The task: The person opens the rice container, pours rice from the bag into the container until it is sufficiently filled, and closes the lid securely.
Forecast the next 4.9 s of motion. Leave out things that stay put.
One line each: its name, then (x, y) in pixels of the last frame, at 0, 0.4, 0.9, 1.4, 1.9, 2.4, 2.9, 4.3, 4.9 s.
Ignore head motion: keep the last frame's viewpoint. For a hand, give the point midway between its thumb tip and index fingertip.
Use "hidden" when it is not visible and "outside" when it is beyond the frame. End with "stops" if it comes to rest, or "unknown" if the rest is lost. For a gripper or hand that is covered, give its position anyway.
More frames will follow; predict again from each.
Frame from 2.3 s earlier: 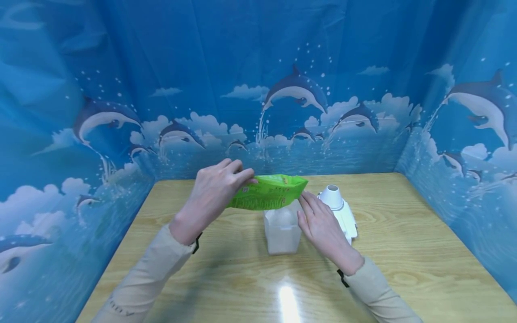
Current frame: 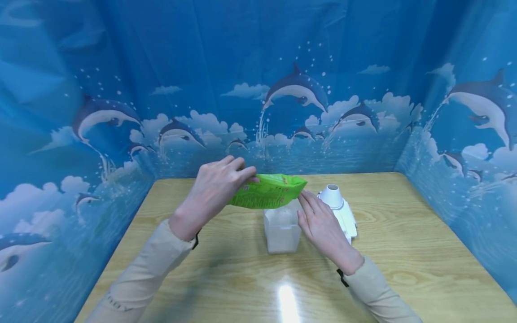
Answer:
left hand: (255, 180) (255, 180) (256, 179) (256, 177) (256, 174) (258, 173) (258, 174) (260, 169) (261, 169)

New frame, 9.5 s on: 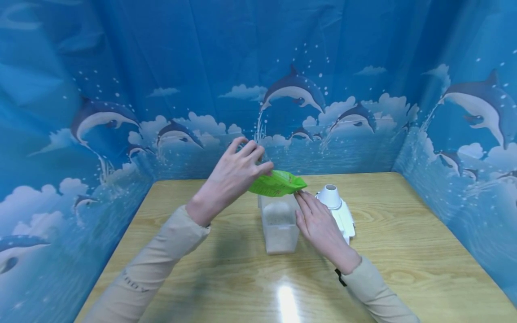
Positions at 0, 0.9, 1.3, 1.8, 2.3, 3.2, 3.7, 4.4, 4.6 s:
green rice bag: (271, 182) (271, 182) (271, 182) (270, 182) (267, 183) (259, 185) (254, 185) (242, 195) (240, 198)
left hand: (262, 167) (268, 172) (268, 172) (267, 169) (261, 174) (238, 184) (236, 190) (237, 203) (236, 205)

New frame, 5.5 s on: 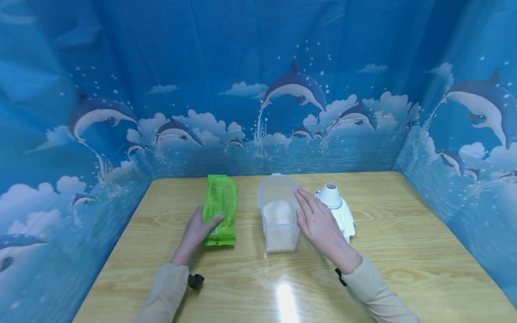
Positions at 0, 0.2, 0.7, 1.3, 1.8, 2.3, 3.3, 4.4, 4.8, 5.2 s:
green rice bag: (221, 210) (220, 213) (220, 216) (218, 217) (212, 217) stops
left hand: (215, 213) (212, 216) (208, 218) (205, 215) (207, 198) (238, 187) (266, 198) unknown
right hand: (296, 202) (296, 202) (296, 202) (296, 202) (296, 202) (296, 202) (296, 202) (295, 201) (315, 195) (331, 206)

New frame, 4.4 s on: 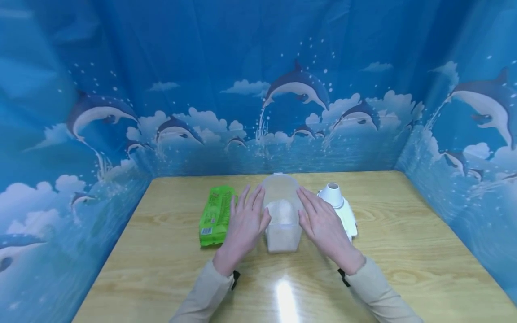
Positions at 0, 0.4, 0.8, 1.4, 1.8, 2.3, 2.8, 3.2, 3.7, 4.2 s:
white lid with cup: (338, 211) (338, 211) (338, 211) (338, 211) (331, 214) (329, 208) (330, 204) (330, 205) (335, 200) (299, 210)
right hand: (298, 201) (318, 195) (333, 207) (339, 215) (338, 214) (339, 208) (344, 204) (347, 204) (353, 197) (324, 200)

